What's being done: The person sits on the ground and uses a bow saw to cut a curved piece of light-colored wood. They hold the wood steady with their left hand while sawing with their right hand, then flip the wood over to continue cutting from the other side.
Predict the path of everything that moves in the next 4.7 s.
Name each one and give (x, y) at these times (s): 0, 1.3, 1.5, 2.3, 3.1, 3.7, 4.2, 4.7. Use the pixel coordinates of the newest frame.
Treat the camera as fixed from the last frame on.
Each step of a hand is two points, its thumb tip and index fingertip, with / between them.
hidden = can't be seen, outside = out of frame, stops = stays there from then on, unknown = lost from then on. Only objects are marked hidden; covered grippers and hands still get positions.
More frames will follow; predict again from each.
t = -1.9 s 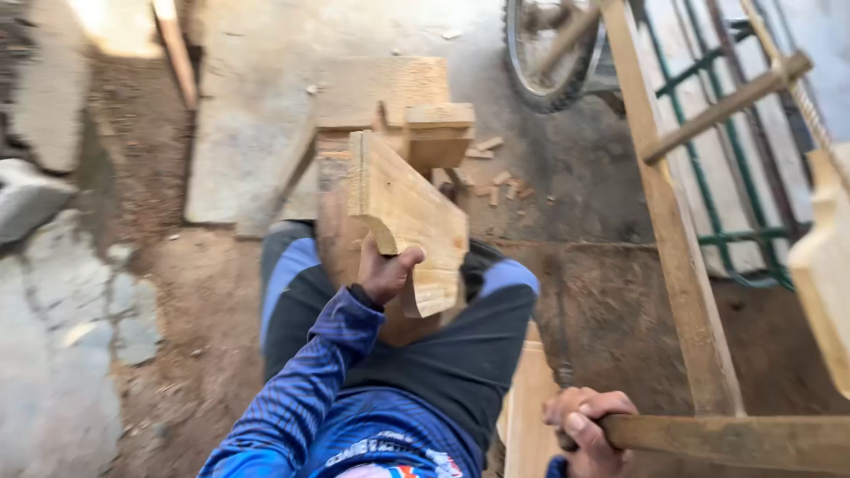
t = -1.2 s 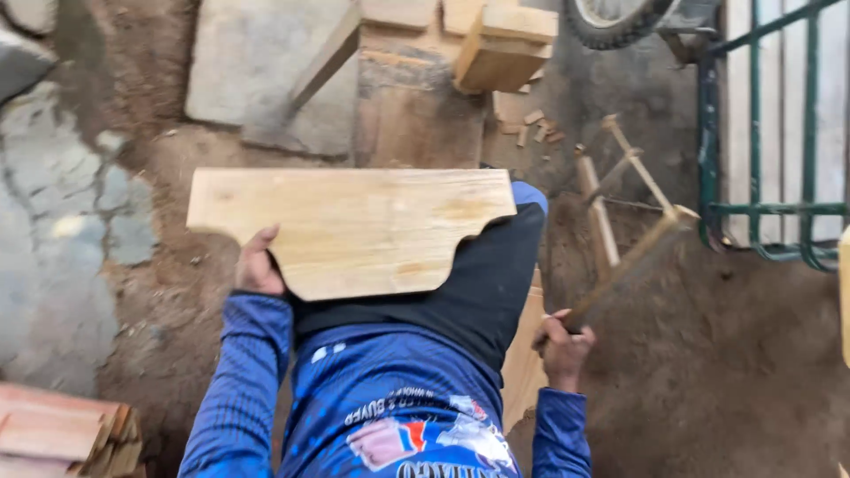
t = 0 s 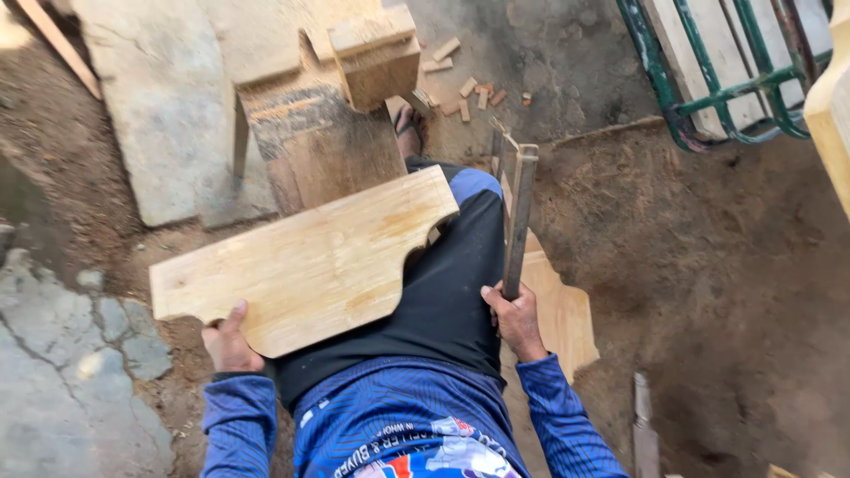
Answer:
light wooden board with curved edges: (312, 262) (287, 165) (282, 168) (278, 187) (275, 169) (269, 167) (232, 183) (259, 179)
wooden bow saw: (511, 199) (487, 224) (503, 228) (483, 223) (543, 173) (540, 216) (537, 230) (524, 204)
left hand: (241, 306)/(226, 304) (276, 221)/(280, 176) (274, 231)/(274, 179) (294, 263)/(282, 206) (274, 234)/(265, 192) (288, 221)/(271, 190) (276, 252)/(264, 190) (292, 260)/(273, 193)
right hand: (484, 289)/(493, 300) (475, 304)/(485, 306) (482, 311)/(493, 317) (467, 319)/(478, 327) (564, 265)/(567, 270) (546, 294)/(548, 301) (539, 303)/(538, 305) (506, 318)/(511, 321)

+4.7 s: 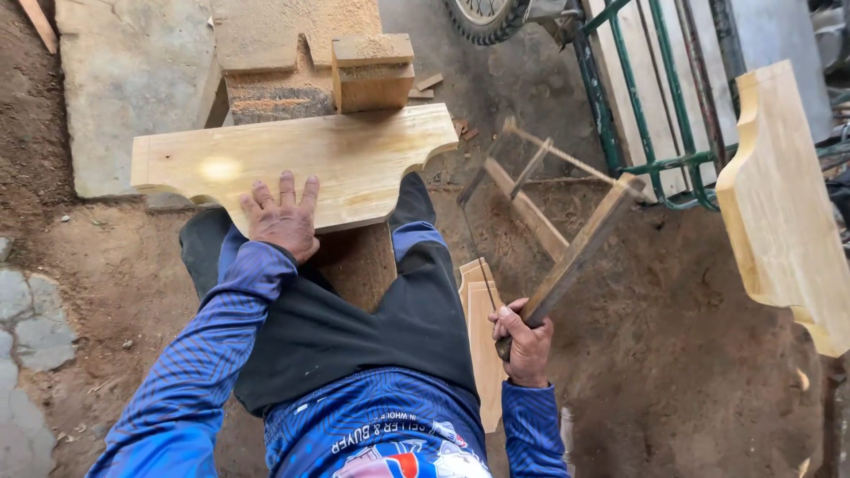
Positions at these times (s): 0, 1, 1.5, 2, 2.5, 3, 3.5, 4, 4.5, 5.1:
light wooden board with curved edges: (300, 163) (299, 170) (304, 166) (323, 169) (318, 168) (323, 162) (309, 159) stops
wooden bow saw: (529, 215) (492, 210) (586, 185) (585, 129) (562, 131) (564, 136) (561, 131) (553, 126) (553, 128) (555, 144)
left hand: (315, 241)/(310, 178) (308, 238)/(304, 179) (310, 230)/(308, 168) (326, 237)/(315, 178) (319, 238)/(309, 182) (393, 231)/(356, 164) (427, 165)/(430, 121) (416, 169)/(418, 117) (416, 165)/(419, 123) (424, 166)/(415, 113)
right hand: (505, 307)/(508, 311) (468, 335)/(472, 334) (536, 363)/(547, 356) (540, 308)/(549, 299) (528, 289)/(537, 283) (534, 292)/(541, 286) (541, 277)/(547, 273) (538, 266)/(544, 263) (549, 267)/(549, 263) (553, 253)/(547, 265)

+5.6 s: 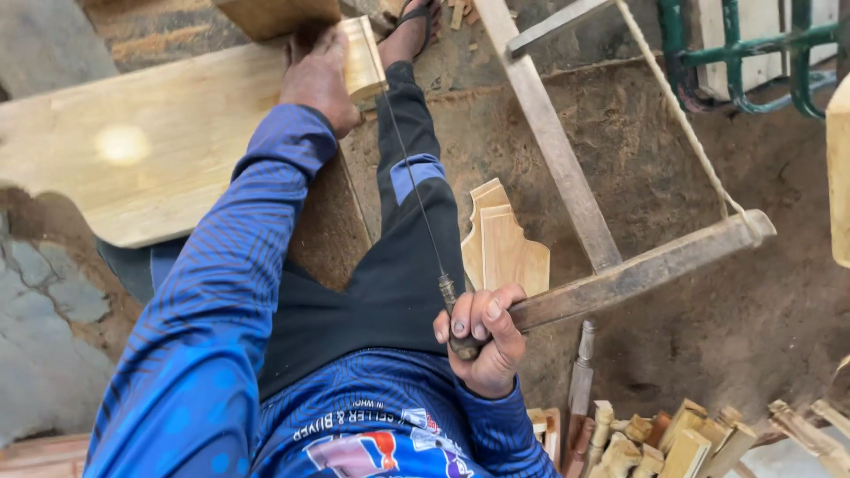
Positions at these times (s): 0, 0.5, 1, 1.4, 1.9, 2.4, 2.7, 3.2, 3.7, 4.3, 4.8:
wooden bow saw: (531, 90) (524, 100) (528, 97) (518, 105) (524, 132) (510, 98) (501, 70) (507, 72) (505, 68) (492, 36) (471, 10)
left hand: (352, 113)/(335, 30) (345, 121)/(343, 41) (351, 127)/(342, 38) (352, 122)/(346, 32) (356, 126)/(348, 36) (356, 126)/(346, 35) (356, 124)/(347, 38) (320, 130)/(289, 59) (322, 122)/(297, 61) (322, 128)/(293, 59) (326, 129)/(298, 60)
right hand: (496, 313)/(495, 319) (496, 307)/(496, 313) (492, 309)/(489, 316) (486, 332)/(484, 336) (495, 370)/(492, 370) (479, 313)/(476, 318) (471, 281)/(470, 285) (469, 277)/(471, 290) (471, 283)/(475, 292) (457, 237)/(465, 248) (446, 181)/(453, 197)

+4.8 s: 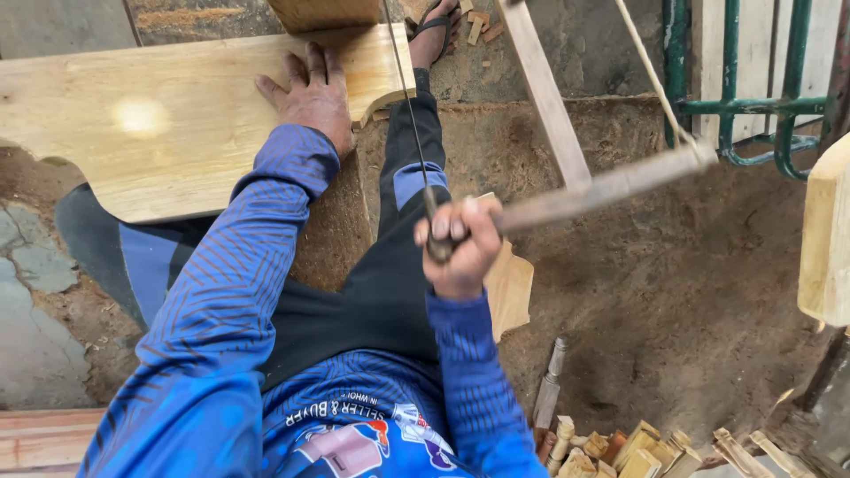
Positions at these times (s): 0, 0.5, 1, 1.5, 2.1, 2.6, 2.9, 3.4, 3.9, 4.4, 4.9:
light wooden board with curved edges: (186, 119) (181, 122) (185, 125) (181, 122) (192, 125) (190, 127) (193, 131) (190, 130) (191, 133) (184, 130) (189, 138)
wooden bow saw: (525, 33) (532, 53) (525, 61) (545, 112) (510, 11) (547, 123) (508, 29) (527, 79) (532, 101) (536, 106) (497, 7)
left hand: (345, 121)/(325, 46) (351, 130)/(329, 46) (347, 130)/(327, 46) (353, 128)/(328, 48) (343, 132)/(328, 50) (338, 128)/(327, 48) (349, 138)/(329, 56) (349, 139)/(327, 55) (345, 134)/(328, 55) (349, 135)/(328, 58) (340, 120)/(326, 54)
right hand: (473, 200)/(477, 216) (477, 232)/(491, 239) (466, 235)/(479, 242) (487, 309)/(501, 311) (447, 148)/(460, 157) (487, 327)/(497, 329) (454, 180)/(465, 197) (472, 264)/(485, 273) (479, 284)/(493, 289) (487, 304)/(495, 311) (434, 133)/(450, 143)

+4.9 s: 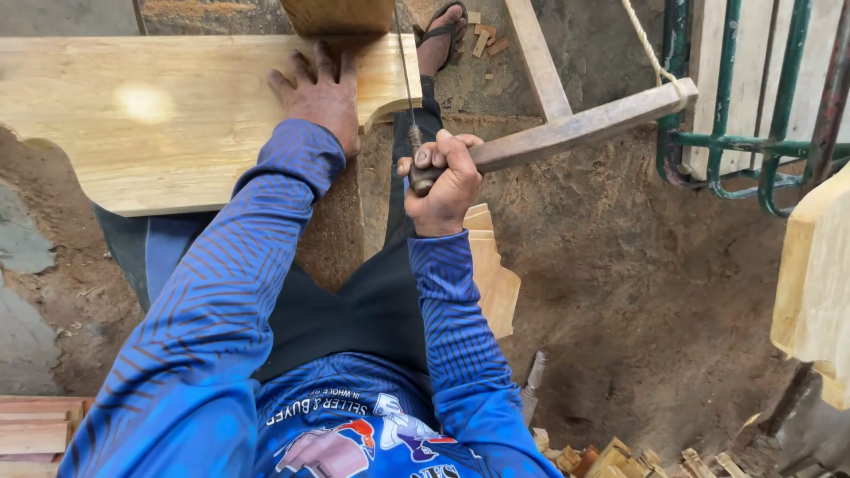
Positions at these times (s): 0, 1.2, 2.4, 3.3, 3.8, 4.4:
wooden bow saw: (521, 13) (546, 118) (525, 43) (528, 49) (517, 28) (520, 54)
left hand: (349, 110)/(341, 41) (349, 120)/(353, 45) (354, 134)/(353, 47) (359, 146)/(351, 53) (356, 140)/(352, 54) (347, 128)/(349, 47)
right hand: (447, 133)/(461, 143) (484, 302)/(493, 310) (458, 195)/(466, 215) (458, 228)/(469, 237) (447, 170)/(452, 191) (466, 223)/(471, 240)

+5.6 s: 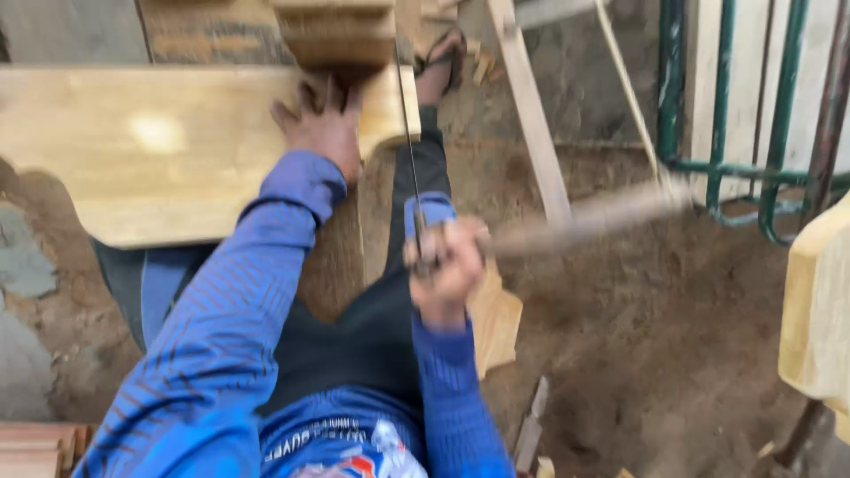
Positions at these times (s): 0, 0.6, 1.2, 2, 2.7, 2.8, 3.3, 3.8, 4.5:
light wooden board with curved edges: (199, 146) (194, 135) (199, 129) (194, 127) (189, 127) (193, 118) (188, 103) (188, 125) (190, 126)
wooden bow saw: (518, 66) (511, 18) (547, 137) (518, 1) (533, 92) (552, 152) (549, 123) (530, 96) (542, 147)
left hand: (352, 144)/(354, 67) (351, 130)/(350, 69) (367, 114)/(365, 67) (369, 109)/(369, 62) (365, 107)/(365, 57) (365, 110)/(365, 60) (365, 112)/(368, 64) (362, 109)/(360, 64) (364, 120)/(369, 63)
right hand: (454, 230)/(461, 241) (438, 164)/(448, 167) (474, 329)/(484, 330) (454, 149)/(459, 159) (470, 274)/(472, 291) (483, 339)/(488, 344) (470, 315)/(475, 320) (459, 274)/(459, 292) (469, 337)/(476, 342)

